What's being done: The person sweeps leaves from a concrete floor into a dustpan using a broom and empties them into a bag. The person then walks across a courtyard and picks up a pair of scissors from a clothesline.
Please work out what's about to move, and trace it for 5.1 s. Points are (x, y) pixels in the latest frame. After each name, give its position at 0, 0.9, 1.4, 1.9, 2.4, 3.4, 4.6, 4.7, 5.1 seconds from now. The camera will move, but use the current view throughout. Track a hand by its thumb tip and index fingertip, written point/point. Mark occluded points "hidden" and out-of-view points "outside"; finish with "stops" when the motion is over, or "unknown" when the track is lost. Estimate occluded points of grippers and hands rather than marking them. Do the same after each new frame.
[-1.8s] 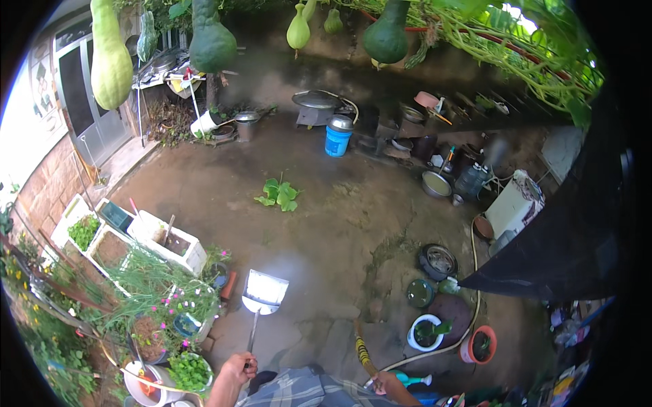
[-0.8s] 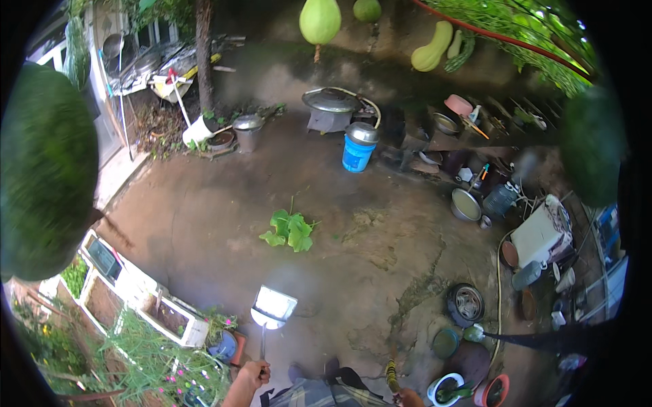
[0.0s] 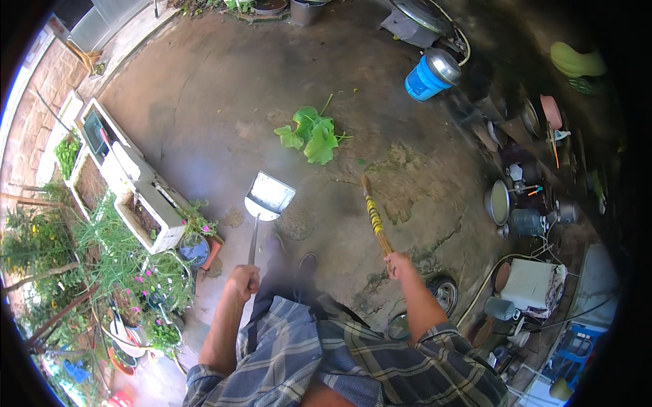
straw broom with yellow and black binding: (375, 219) (380, 127) (350, 96) (317, 129) (364, 130) (261, 115) (295, 135) (279, 162) (269, 165)
long-handled metal dustpan: (267, 201) (265, 154) (271, 143) (268, 147) (262, 148) (241, 159) (240, 166) (239, 168) (234, 173)
bunch of large green leaves: (310, 134) (310, 134) (310, 134) (309, 129) (302, 128) (259, 150) (255, 151) (250, 157) (254, 173)
left hand: (256, 267)/(252, 273) (252, 196)/(249, 200) (252, 187)/(249, 189) (250, 186)/(247, 188) (256, 186)/(250, 187) (257, 192)/(256, 194) (262, 189)/(262, 190) (262, 191)/(262, 192) (258, 190)/(256, 192)
right hand: (386, 258)/(389, 258) (386, 147)/(390, 149) (353, 121)/(356, 121) (365, 159)/(368, 156) (370, 159)/(375, 157) (301, 136)/(302, 135) (328, 168)/(331, 167) (314, 191)/(318, 189) (316, 182)/(319, 181)

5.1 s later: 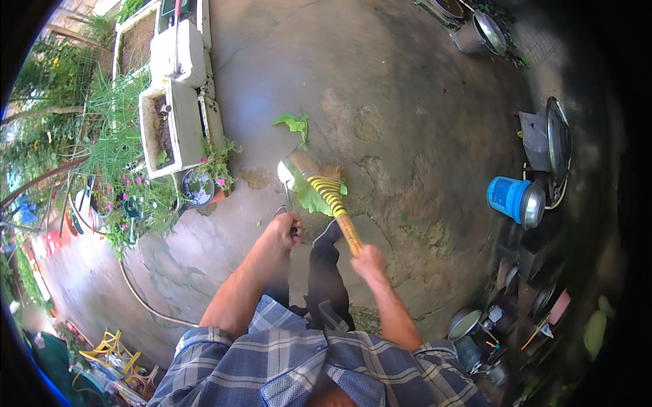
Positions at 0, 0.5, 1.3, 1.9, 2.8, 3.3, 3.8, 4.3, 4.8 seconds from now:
straw broom with yellow and black binding: (330, 196) (295, 119) (353, 183) (322, 178) (321, 230) (266, 277) (301, 240) (281, 262) (273, 241)
long-handled metal dustpan: (288, 177) (282, 177) (283, 173) (280, 174) (264, 236) (233, 298) (227, 300) (229, 298) (226, 303)
bunch of large green leaves: (310, 189) (309, 183) (312, 177) (304, 179) (323, 222) (260, 287) (245, 285) (247, 283) (243, 287)
left hand: (300, 217)/(296, 219) (294, 218)/(294, 221) (297, 215)/(295, 217) (303, 212)/(302, 215) (314, 282)/(310, 291) (268, 322)/(265, 326) (249, 321)/(247, 324) stops
right hand: (358, 259)/(362, 257) (349, 163)/(349, 152) (389, 238)/(394, 236) (332, 234)/(337, 233) (368, 303)/(375, 293) (320, 305)/(321, 299) (343, 280)/(347, 280) (320, 298)/(323, 298) (311, 278)/(317, 272)

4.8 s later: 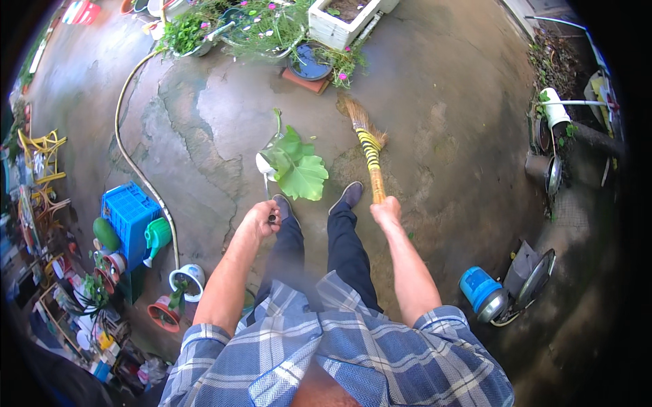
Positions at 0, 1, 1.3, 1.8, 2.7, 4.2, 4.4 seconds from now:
straw broom with yellow and black binding: (371, 151) (282, 127) (271, 137) (232, 171) (140, 132) (46, 83) (43, 78)
long-handled metal dustpan: (267, 166) (226, 171) (221, 170) (184, 183) (102, 173) (31, 103) (28, 96)
bunch of large green leaves: (296, 166) (252, 159) (246, 158) (204, 178) (109, 146) (33, 93) (30, 87)
left hand: (276, 203)/(274, 208) (245, 201)/(243, 205) (251, 195)/(250, 200) (213, 233)/(210, 237) (127, 210)/(128, 218) (31, 118)/(31, 119) (27, 109)/(27, 109)
right hand: (374, 207)/(381, 207) (319, 169)/(327, 167) (297, 179)/(304, 175) (285, 226)/(289, 218) (200, 144)/(201, 133) (57, 64)/(58, 62) (53, 58)/(54, 56)

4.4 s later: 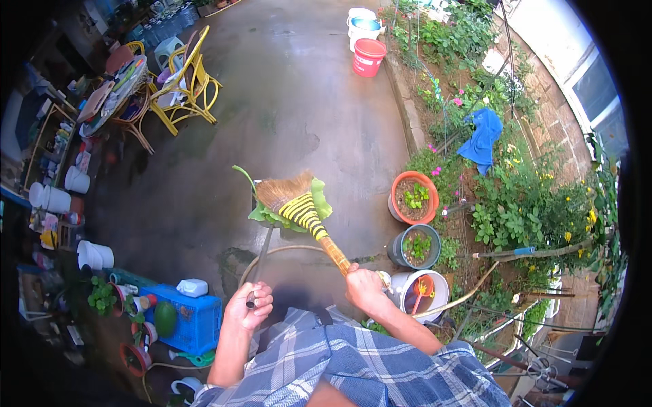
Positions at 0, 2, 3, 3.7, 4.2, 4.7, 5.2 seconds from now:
straw broom with yellow and black binding: (307, 217) (301, 9) outside outside outside outside outside
long-handled metal dustpan: (271, 226) (280, 1) outside outside outside stops
bunch of large green leaves: (289, 212) outside outside outside outside stops
left hand: (256, 285)/(256, 288) (282, 6)/(281, 7) outside outside outside stops
right hand: (354, 282)/(356, 270) (323, 12)/(326, 13) outside outside outside outside outside

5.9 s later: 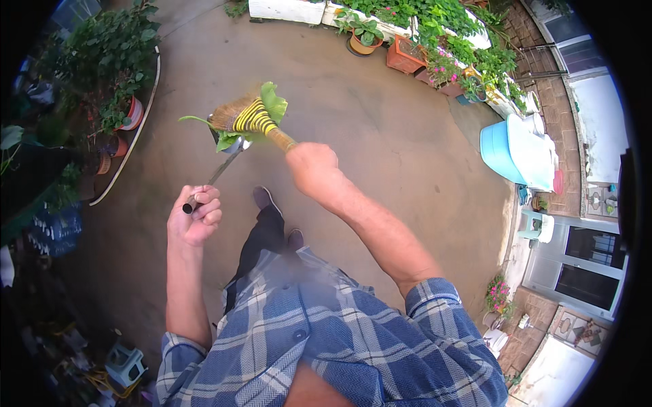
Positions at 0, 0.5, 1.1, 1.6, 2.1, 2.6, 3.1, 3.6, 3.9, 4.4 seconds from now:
straw broom with yellow and black binding: (258, 119) (231, 45) outside outside outside outside outside outside outside outside
long-handled metal dustpan: (234, 146) (203, 45) outside outside outside outside outside outside outside hidden
bunch of large green leaves: (249, 122) (217, 32) outside outside outside outside outside outside outside hidden
left hand: (198, 185)/(201, 190) (192, 68)/(191, 71) outside outside outside outside outside outside outside unknown
right hand: (305, 169)/(302, 166) (276, 75)/(277, 72) outside outside outside outside outside outside outside outside

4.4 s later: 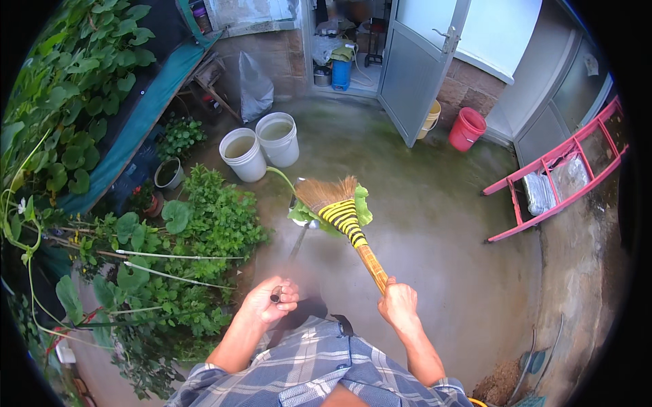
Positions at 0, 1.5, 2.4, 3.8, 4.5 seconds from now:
straw broom with yellow and black binding: (347, 222) (294, 46) (276, 38) (307, 56) (306, 56)
long-handled metal dustpan: (309, 222) (284, 39) (240, 35) (253, 51) (243, 51)
bunch of large green leaves: (328, 212) (289, 36) (251, 27) (256, 42) (250, 49)
left hand: (285, 280)/(286, 282) (288, 55)/(289, 56) (270, 43)/(269, 45) (284, 57)/(289, 57) (275, 68)/(274, 73)
right hand: (389, 297)/(394, 284) (336, 57)/(336, 57) (318, 41)/(315, 42) (338, 50)/(338, 50) (339, 49)/(339, 50)

